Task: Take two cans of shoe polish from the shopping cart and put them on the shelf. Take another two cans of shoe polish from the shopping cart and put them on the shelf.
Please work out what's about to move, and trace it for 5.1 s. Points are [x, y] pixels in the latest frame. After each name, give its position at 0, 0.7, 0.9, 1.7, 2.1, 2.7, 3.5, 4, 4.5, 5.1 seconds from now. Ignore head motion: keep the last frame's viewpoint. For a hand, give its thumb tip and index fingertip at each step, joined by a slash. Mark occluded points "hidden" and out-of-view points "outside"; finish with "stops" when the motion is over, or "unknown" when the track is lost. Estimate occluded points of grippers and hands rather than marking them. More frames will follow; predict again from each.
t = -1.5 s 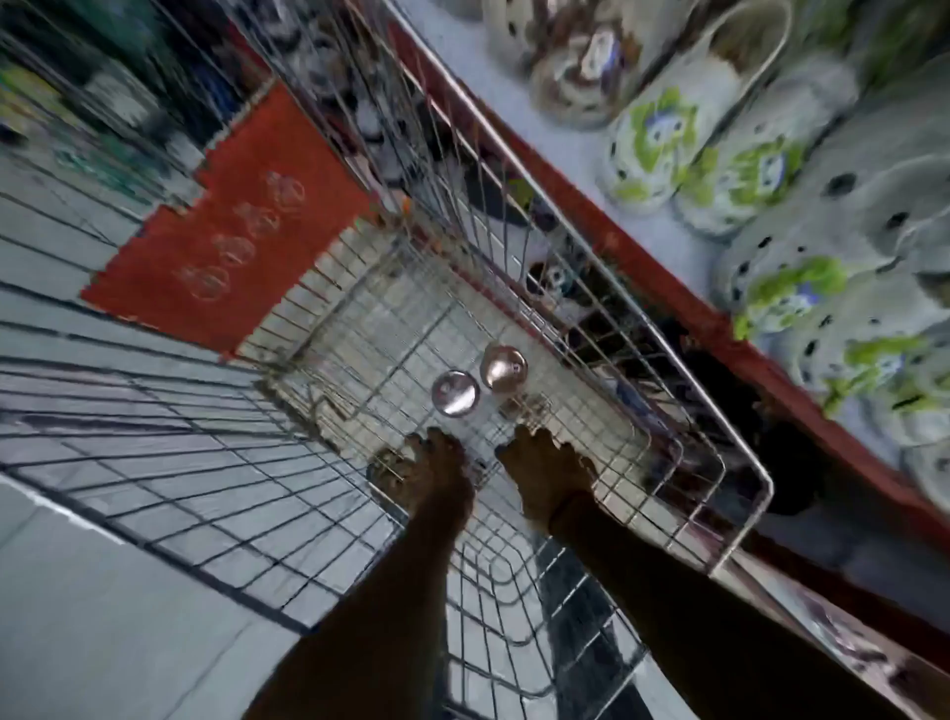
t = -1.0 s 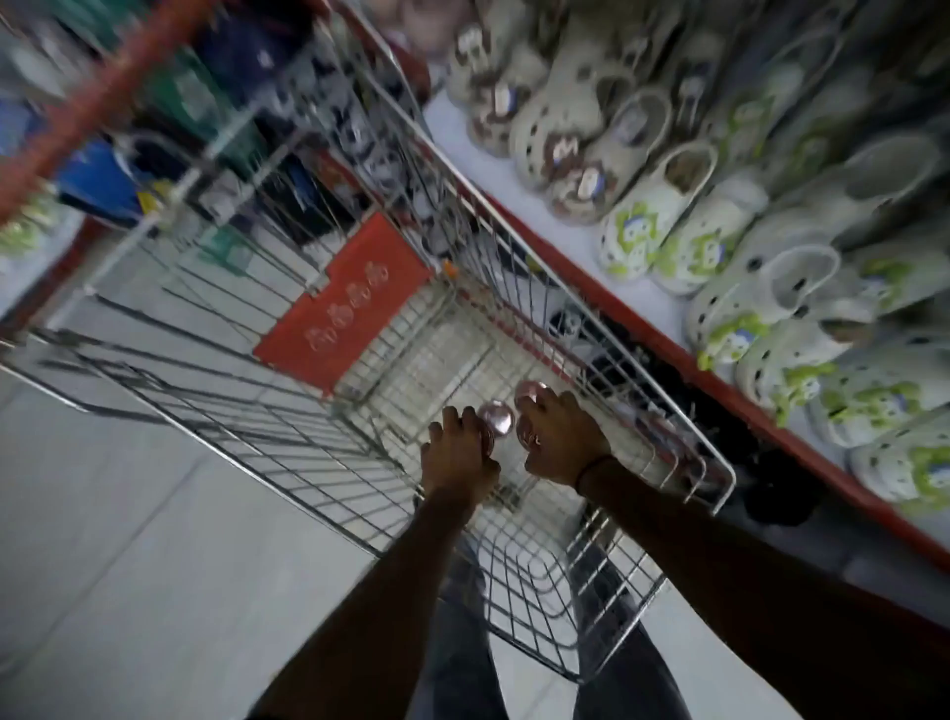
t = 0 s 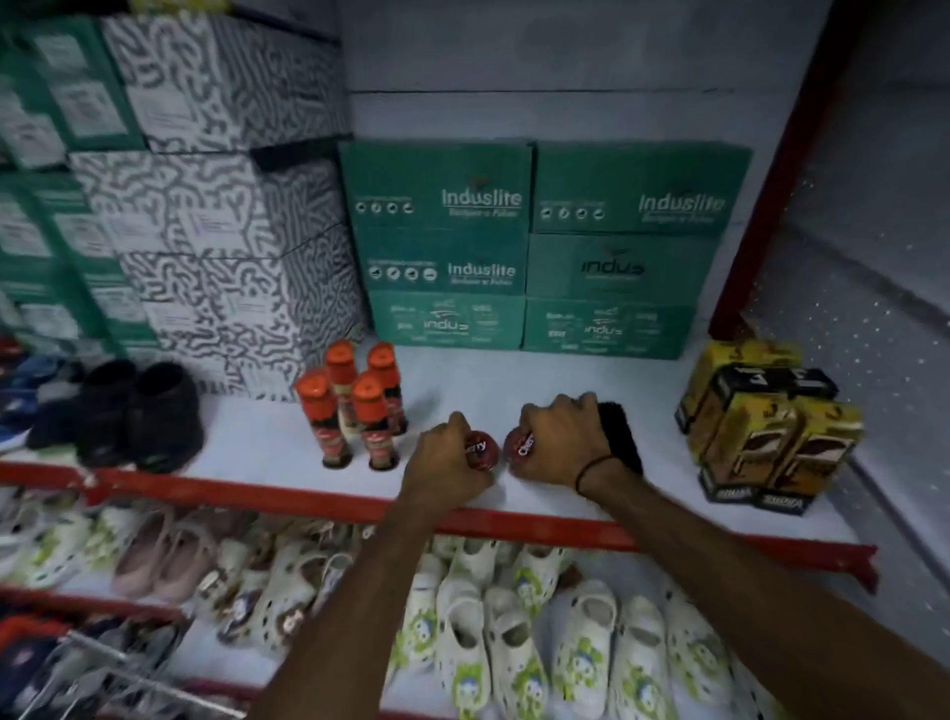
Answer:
round dark red shoe polish tin: [478, 450] [486, 409] stops
round dark red shoe polish tin: [522, 447] [522, 412] stops
round dark red shoe polish tin: outside outside outside outside outside outside [429, 487] [475, 453] stops
round dark red shoe polish tin: outside outside outside outside outside outside [488, 474] [519, 463] [525, 453] [526, 455]
left hand: [491, 468]/[466, 445] [493, 418]/[495, 407] [494, 421]/[491, 410] [292, 660]/[298, 638] outside outside [444, 522]/[423, 480] [479, 472]/[486, 451] [480, 447]/[481, 424] [468, 443]/[483, 413]
right hand: [512, 451]/[531, 434] [515, 423]/[517, 408] [516, 427]/[521, 411] [355, 617]/[352, 612] outside outside [470, 508]/[485, 474] [512, 480]/[522, 459] [518, 464]/[523, 447] [525, 445]/[517, 422]

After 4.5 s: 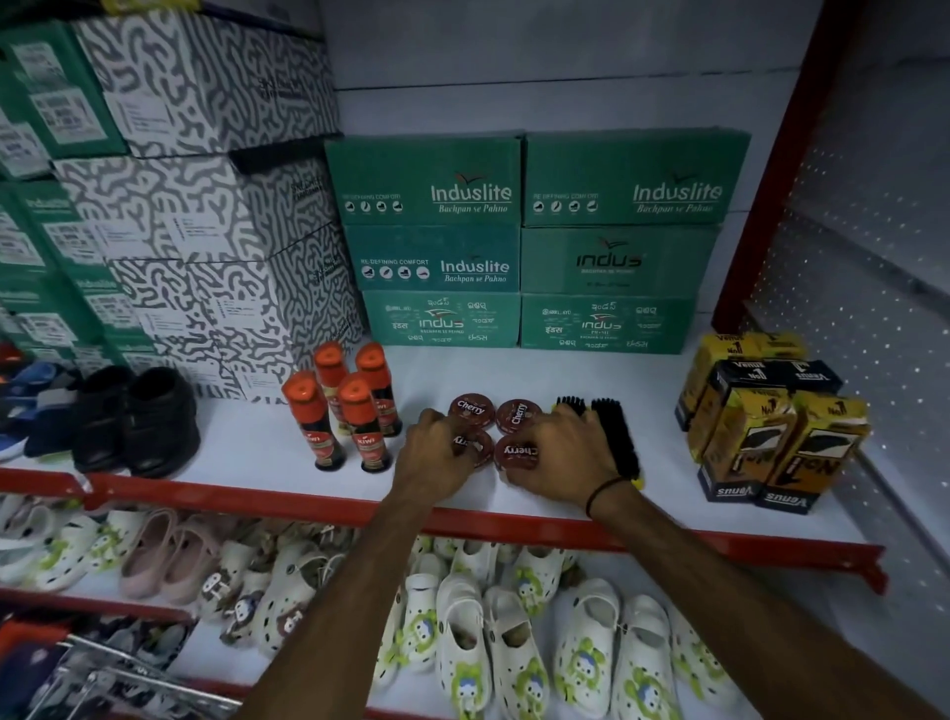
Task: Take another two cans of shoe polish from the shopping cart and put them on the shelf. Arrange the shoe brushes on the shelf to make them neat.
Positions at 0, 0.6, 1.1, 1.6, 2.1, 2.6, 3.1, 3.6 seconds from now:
left hand: [471, 448]/[472, 425] [459, 445]/[476, 414] [459, 448]/[473, 419] [560, 476]/[568, 428] [562, 484]/[581, 448] [559, 484]/[582, 443] [560, 482]/[581, 439] [560, 480]/[580, 435]
right hand: [509, 466]/[514, 448] [517, 446]/[509, 422] [517, 449]/[511, 425] [601, 484]/[585, 412] [631, 494]/[615, 434] [621, 491]/[610, 417] stops

